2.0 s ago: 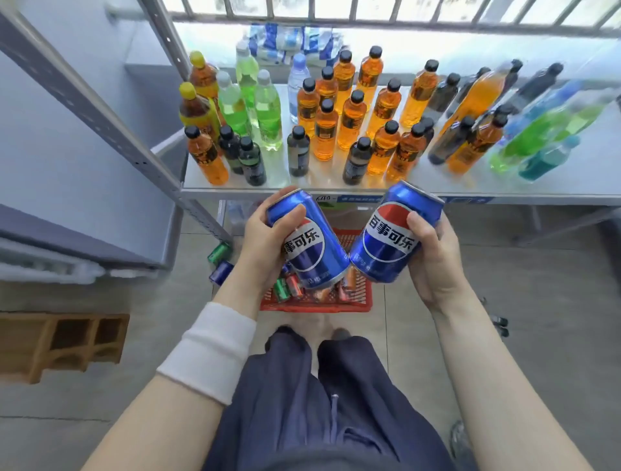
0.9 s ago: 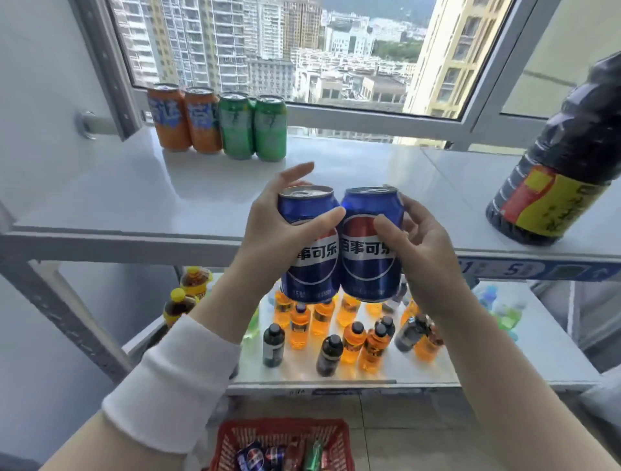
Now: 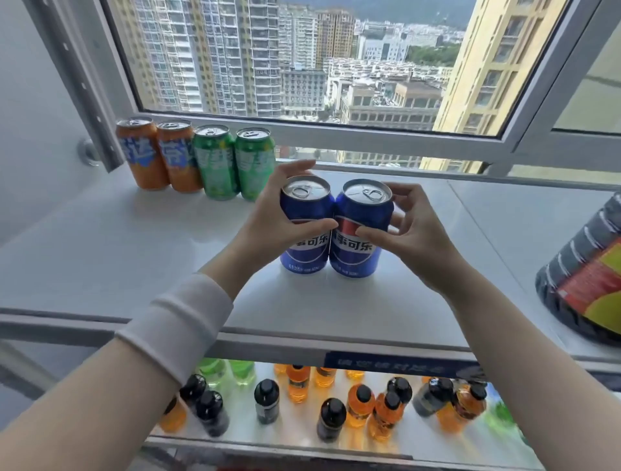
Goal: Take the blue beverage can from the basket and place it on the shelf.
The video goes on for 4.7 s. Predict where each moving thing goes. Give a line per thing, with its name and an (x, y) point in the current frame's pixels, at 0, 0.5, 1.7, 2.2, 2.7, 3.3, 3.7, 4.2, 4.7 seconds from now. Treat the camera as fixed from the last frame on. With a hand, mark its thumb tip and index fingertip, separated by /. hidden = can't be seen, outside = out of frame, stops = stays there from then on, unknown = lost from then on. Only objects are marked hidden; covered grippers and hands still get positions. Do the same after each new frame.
blue Pepsi can: (307, 225) (305, 226) (295, 165) (294, 166) (295, 166) (290, 172) (290, 172) (290, 172) hidden
blue Pepsi can: (360, 228) (360, 228) (336, 167) (334, 167) (334, 168) (330, 174) (330, 174) (330, 174) hidden
left hand: (336, 225)/(316, 165) (317, 227)/(315, 176) (302, 161)/(300, 135) (302, 163)/(301, 134) (305, 164)/(298, 132) (289, 162)/(276, 100) (237, 233)/(219, 150) outside/(154, 445) unknown
right hand: (358, 233)/(375, 190) (339, 222)/(361, 174) (327, 167)/(328, 135) (326, 164)/(325, 132) (324, 163)/(326, 128) (313, 185)/(340, 107) (266, 255)/(313, 152) outside unknown

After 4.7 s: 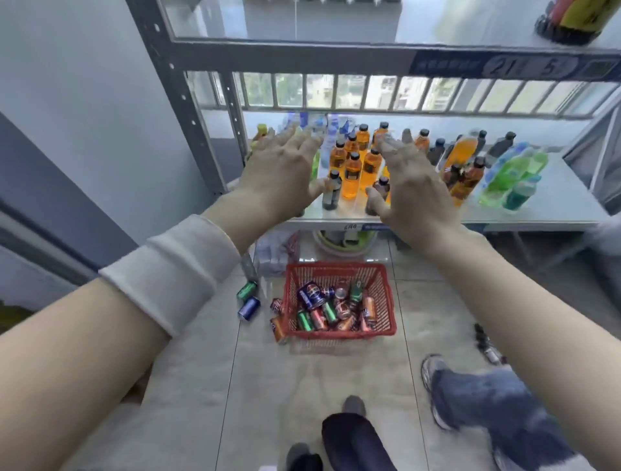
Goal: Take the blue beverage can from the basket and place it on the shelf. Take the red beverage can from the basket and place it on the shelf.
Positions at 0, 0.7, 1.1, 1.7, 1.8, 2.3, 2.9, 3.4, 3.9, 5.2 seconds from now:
red Coca-Cola can: (342, 289) (342, 289) (342, 289) (342, 289) (342, 289) (343, 284) (331, 284) (341, 253) (356, 184) (349, 84)
red Coca-Cola can: (343, 309) (343, 309) (343, 309) (343, 309) (343, 309) (343, 307) (351, 306) (376, 248) (408, 167) (410, 77)
left hand: (327, 175)/(319, 127) (334, 224)/(327, 197) (336, 256)/(326, 238) (337, 292)/(333, 288) (334, 295)/(329, 295) (350, 287)/(339, 290) (335, 286)/(327, 286) (337, 259)/(333, 249) (344, 193)/(338, 174) (335, 41)/(347, 71)
right hand: (369, 187)/(383, 140) (386, 233)/(394, 205) (388, 256)/(394, 236) (358, 297)/(368, 293) (353, 304)/(360, 302) (337, 310)/(351, 309) (348, 309)/(354, 311) (379, 250)/(378, 263) (415, 169)/(397, 180) (408, 87)/(399, 84)

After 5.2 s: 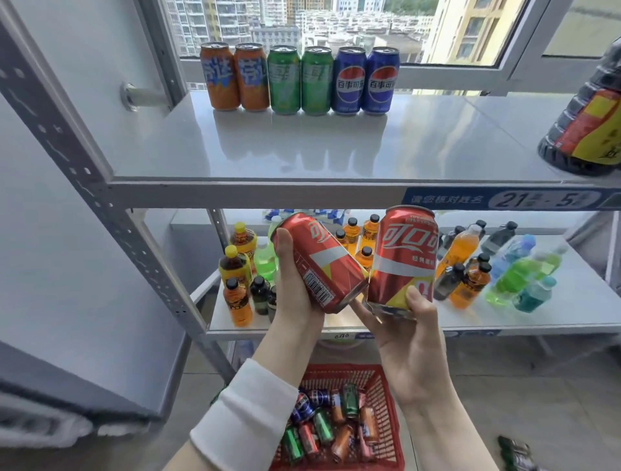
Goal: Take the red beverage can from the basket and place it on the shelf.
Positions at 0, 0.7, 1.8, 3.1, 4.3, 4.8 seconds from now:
red Coca-Cola can: (320, 262) (411, 211) (437, 122) (440, 97) (411, 81) (412, 81)
red Coca-Cola can: (403, 261) (511, 193) (494, 115) (478, 94) (445, 78) (444, 79)
left hand: (293, 233)/(320, 227) (415, 187)/(414, 193) (462, 104)/(433, 105) (461, 96)/(449, 46) (420, 75)/(418, 49) (420, 75)/(418, 50)
right hand: (400, 286)/(388, 261) (537, 213)/(471, 211) (492, 138)/(472, 130) (471, 85)/(494, 56) (435, 71)/(450, 51) (435, 72)/(450, 52)

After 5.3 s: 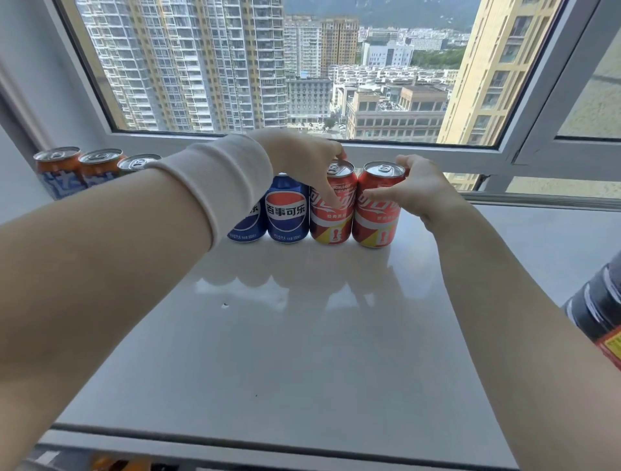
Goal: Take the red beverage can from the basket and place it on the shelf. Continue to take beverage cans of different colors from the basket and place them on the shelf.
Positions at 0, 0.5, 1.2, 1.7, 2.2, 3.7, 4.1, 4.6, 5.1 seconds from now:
left hand: (336, 206)/(345, 158) (279, 175)/(279, 119) outside unknown
right hand: (362, 193)/(396, 155) (343, 160)/(394, 113) (28, 389)/(96, 252) unknown

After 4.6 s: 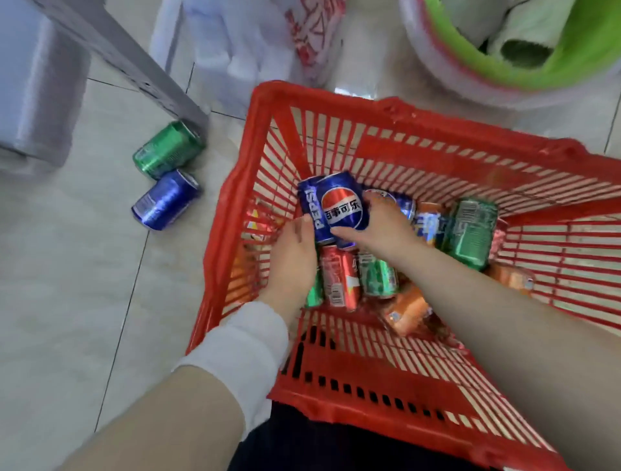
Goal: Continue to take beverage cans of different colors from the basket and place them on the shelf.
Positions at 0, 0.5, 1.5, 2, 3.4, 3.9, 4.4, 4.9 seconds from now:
blue Pepsi can: (313, 208) (320, 207) (401, 303) hidden hidden hidden hidden hidden
blue Pepsi can: (342, 206) (382, 224) outside hidden hidden hidden hidden hidden
left hand: (305, 214)/(304, 216) (335, 210)/(311, 213) (455, 384)/(435, 329) unknown
right hand: (323, 230)/(347, 201) (367, 235)/(376, 219) unknown

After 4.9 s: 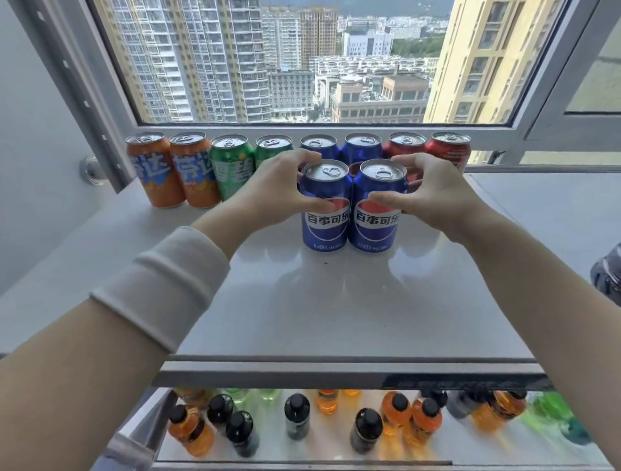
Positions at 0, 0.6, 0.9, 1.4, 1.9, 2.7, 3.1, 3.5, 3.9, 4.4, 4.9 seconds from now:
left hand: (338, 206)/(321, 153) (339, 209)/(321, 159) (338, 211)/(321, 157) (330, 223)/(296, 158) (273, 365)/(245, 261) outside outside outside outside outside outside
right hand: (365, 195)/(387, 156) (365, 200)/(385, 161) (367, 197)/(388, 155) (378, 201)/(422, 141) (341, 372)/(395, 282) outside outside outside outside outside outside

